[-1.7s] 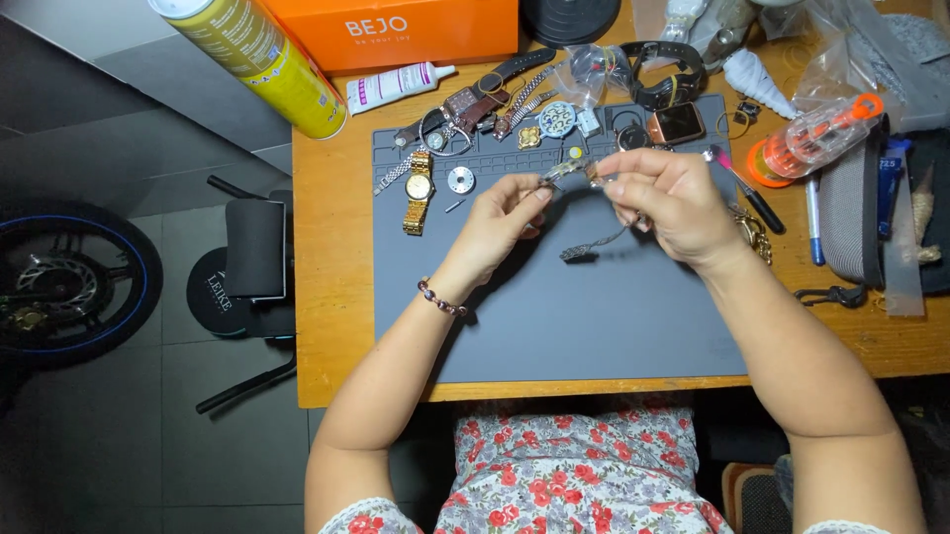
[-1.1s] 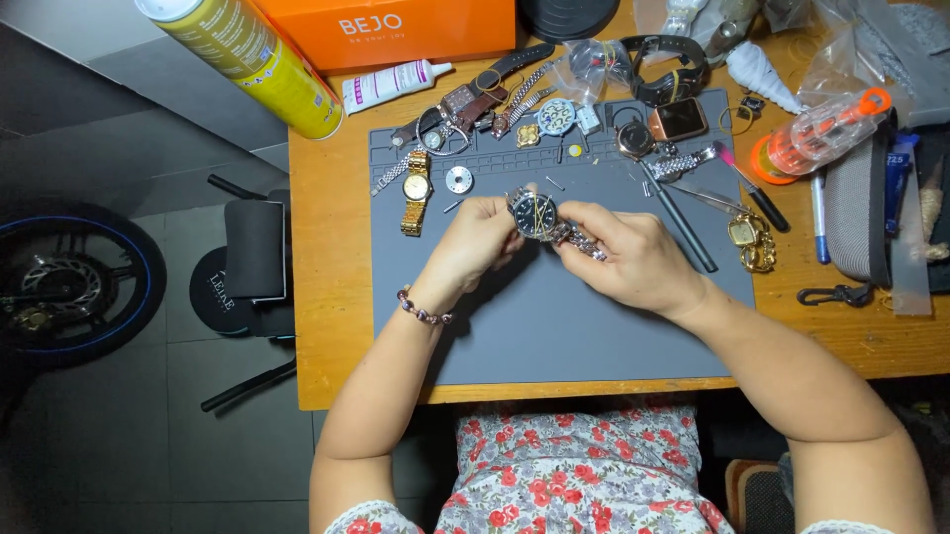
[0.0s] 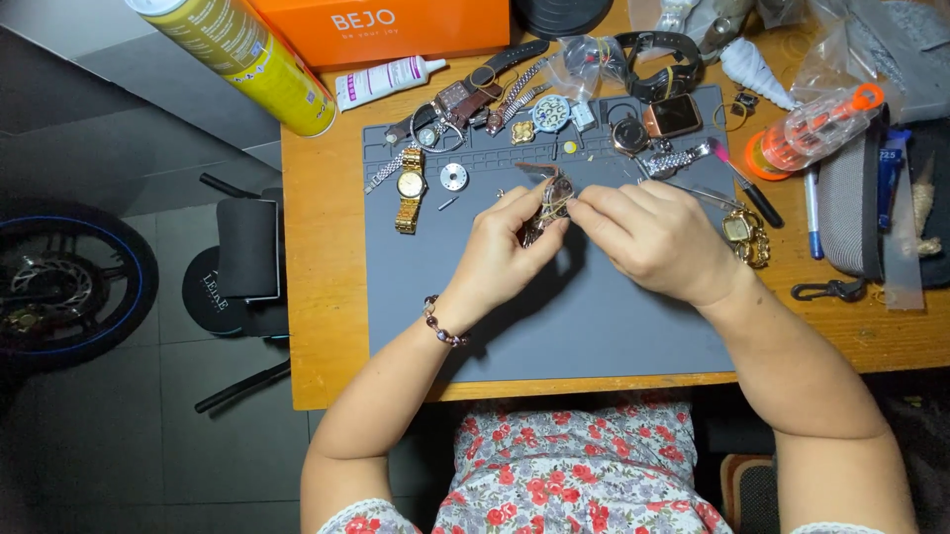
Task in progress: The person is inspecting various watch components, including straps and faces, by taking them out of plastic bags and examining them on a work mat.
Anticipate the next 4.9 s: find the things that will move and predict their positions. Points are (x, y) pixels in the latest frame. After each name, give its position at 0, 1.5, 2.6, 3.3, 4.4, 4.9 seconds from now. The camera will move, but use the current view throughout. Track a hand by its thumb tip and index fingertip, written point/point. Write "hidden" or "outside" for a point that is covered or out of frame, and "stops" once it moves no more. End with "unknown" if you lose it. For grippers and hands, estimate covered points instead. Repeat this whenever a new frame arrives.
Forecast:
silver metal-link watch with dark dial: (554, 203) (560, 210) (555, 240) (549, 235) (548, 216) (560, 252)
thin yellow rubber band: (555, 209) (567, 215) (554, 239) (555, 235) (574, 217) (590, 241)
left hand: (563, 227)/(560, 183) (550, 224)/(571, 203) (561, 265)/(564, 229) (566, 264)/(565, 232) (555, 227)/(570, 196) (554, 282)/(571, 250)
right hand: (588, 211)/(575, 204) (630, 197)/(606, 111) (604, 244)/(560, 163) (616, 218)/(561, 156) (687, 174)/(589, 126) (715, 147)/(577, 136)

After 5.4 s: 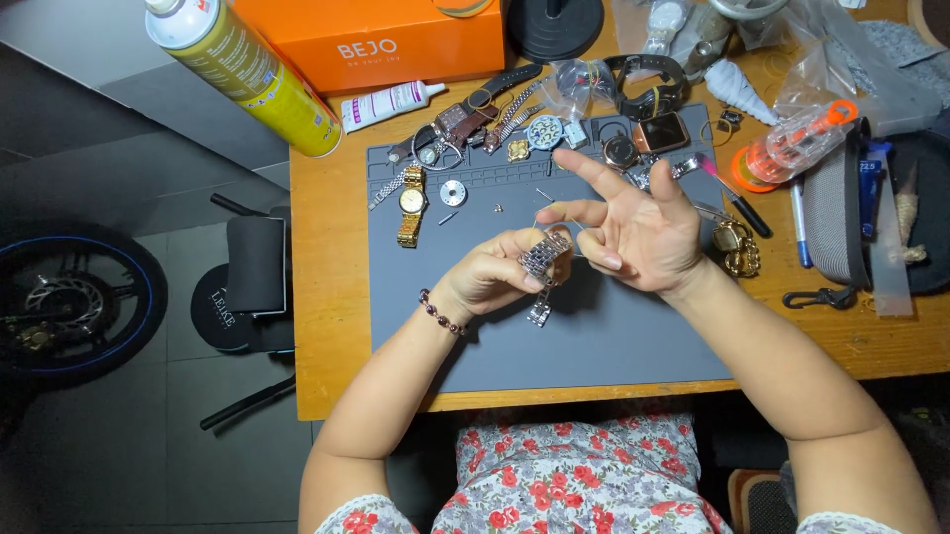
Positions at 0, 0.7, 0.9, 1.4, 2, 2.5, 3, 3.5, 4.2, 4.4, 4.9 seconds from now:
silver metal-link watch with dark dial: (545, 257) (544, 247) (544, 262) (557, 236) (565, 233) (560, 239) (540, 213) (556, 208) (567, 207) (586, 219) (575, 240)
thin yellow rubber band: (564, 242) (565, 232) (572, 224) (582, 198) (579, 209) (583, 222) (580, 211) (590, 192) (601, 178) (613, 188) (582, 241)
left hand: (542, 283)/(549, 261) (540, 257)/(526, 259) (545, 272)/(546, 244) (547, 269)/(568, 190) (578, 264)/(575, 217) (556, 274)/(574, 224) (541, 226)/(561, 197) (559, 228)/(546, 212) (532, 216)/(537, 219) (561, 257)/(562, 267) (581, 258)/(579, 231)
right hand: (673, 160)/(560, 153) (654, 168)/(558, 159) (664, 159)/(568, 150) (675, 144)/(587, 132) (659, 159)/(577, 144) (684, 146)/(583, 145) (681, 149)/(584, 141) (663, 147)/(584, 140) (678, 132)/(603, 123) (695, 129)/(606, 118) (673, 159)/(577, 153)

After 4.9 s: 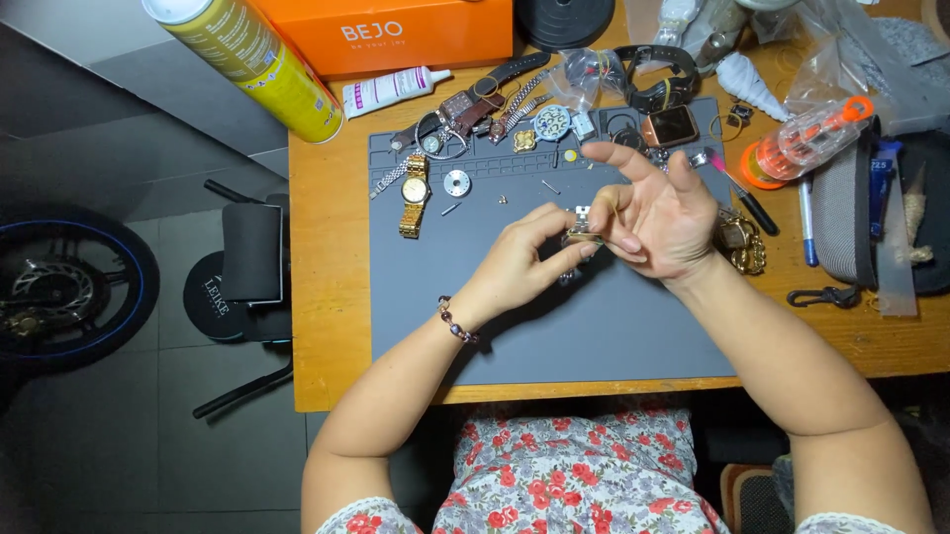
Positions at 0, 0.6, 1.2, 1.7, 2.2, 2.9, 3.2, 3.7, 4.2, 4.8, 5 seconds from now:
silver metal-link watch with dark dial: (583, 233) (564, 215) (584, 225) (593, 256) (553, 198) (514, 167) (512, 168) (548, 197) (549, 200) (554, 206) (557, 206)
thin yellow rubber band: (591, 234) (569, 207) hidden hidden (595, 185) (555, 177) (556, 169) (568, 196) (564, 201) (570, 214) (577, 216)
left hand: (589, 252)/(587, 224) (550, 221)/(552, 170) (570, 238)/(584, 217) (588, 272)/(598, 242) (548, 211)/(547, 195) (514, 173)/(518, 169) (510, 173)/(512, 170) (540, 201)/(539, 188) (544, 202)/(548, 188) (544, 208)/(550, 200) (562, 214)/(563, 200)
right hand: (689, 151)/(588, 144) (590, 197)/(562, 166) (584, 207)/(578, 142) (594, 193)/(555, 174) (669, 177)/(607, 107) (603, 203)/(591, 222) (602, 188)/(580, 205) (590, 203)/(577, 202) (589, 193)/(573, 183) (577, 220)/(571, 215) (583, 206)/(581, 206)

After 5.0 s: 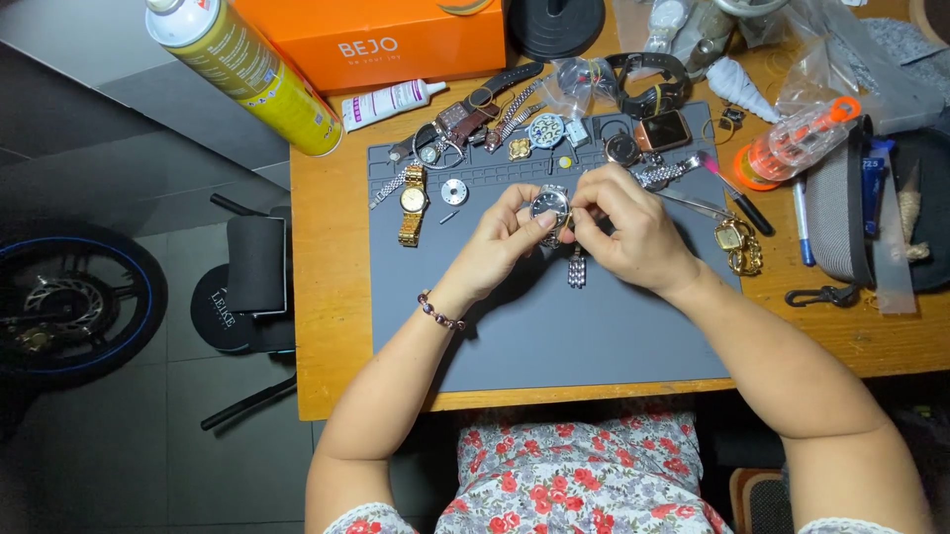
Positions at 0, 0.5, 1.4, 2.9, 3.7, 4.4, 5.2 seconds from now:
silver metal-link watch with dark dial: (549, 209) (528, 197) (539, 183) (545, 218) (554, 231) (526, 209) (553, 236)
thin yellow rubber band: (568, 218) (558, 218) hidden (567, 213) (570, 183) stops
left hand: (554, 217)/(555, 203) (530, 197)/(528, 191) (546, 213)/(535, 168) (550, 224)/(573, 206) (562, 253)/(578, 232) (562, 216)/(543, 202) (567, 245)/(573, 209)
right hand: (575, 208)/(572, 209) (573, 212)/(568, 215) (556, 229)/(551, 229) (651, 161)/(541, 189) (665, 134)/(552, 165) (656, 148)/(548, 154) (630, 152)/(542, 159)

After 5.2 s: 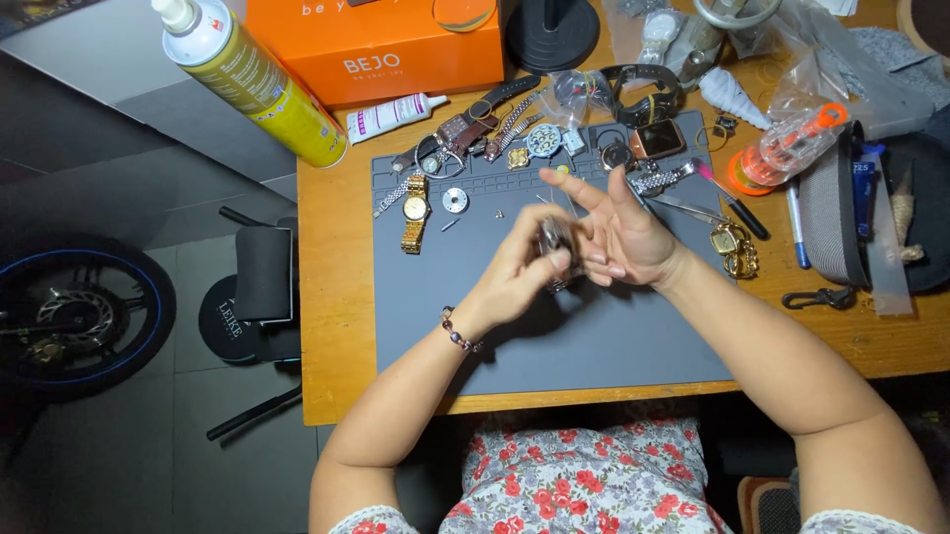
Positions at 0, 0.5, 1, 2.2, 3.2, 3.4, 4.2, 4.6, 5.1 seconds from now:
silver metal-link watch with dark dial: (554, 245) (524, 192) (536, 194) (563, 204) (557, 209) (550, 218) (556, 222) (536, 218) (518, 209)
thin yellow rubber band: (566, 199) (560, 219) hidden hidden hidden hidden (548, 272) (540, 267) (517, 256)
left hand: (567, 253)/(573, 218) (531, 208)/(513, 184) (528, 204)/(532, 165) (558, 235)/(543, 171) (542, 209)/(557, 199) (536, 213)/(552, 202) (537, 216)/(556, 208) (533, 213)/(547, 202) (509, 208)/(521, 192)
right hand: (627, 163)/(543, 171) (578, 226)/(559, 226) (554, 223)/(547, 203) (568, 202)/(562, 200) (556, 231)/(542, 208) (560, 251)/(539, 200) (552, 222)/(559, 202) (553, 213)/(557, 215) (531, 258)/(525, 251)

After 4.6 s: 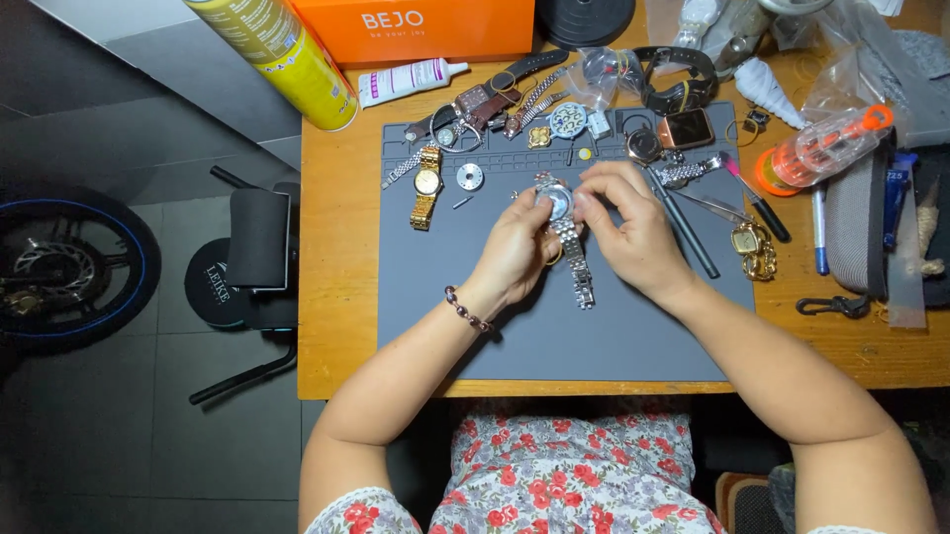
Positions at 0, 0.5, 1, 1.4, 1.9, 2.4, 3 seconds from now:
silver metal-link watch with dark dial: (554, 202) (537, 191) (503, 167) (501, 173) (510, 174) (534, 184) (524, 203)
thin yellow rubber band: (554, 254) (536, 240) (557, 220) (532, 222) hidden hidden hidden
left hand: (551, 196)/(566, 186) (527, 189)/(541, 174) (495, 168)/(503, 146) (496, 173)/(497, 146) (505, 178)/(508, 147) (526, 185)/(535, 152) (514, 198)/(537, 183)
right hand: (578, 198)/(582, 200) (551, 244)/(546, 236) (612, 230)/(610, 235) (558, 250)/(538, 229) (569, 250)/(557, 237) (568, 233)/(566, 218) (535, 284)/(518, 261)

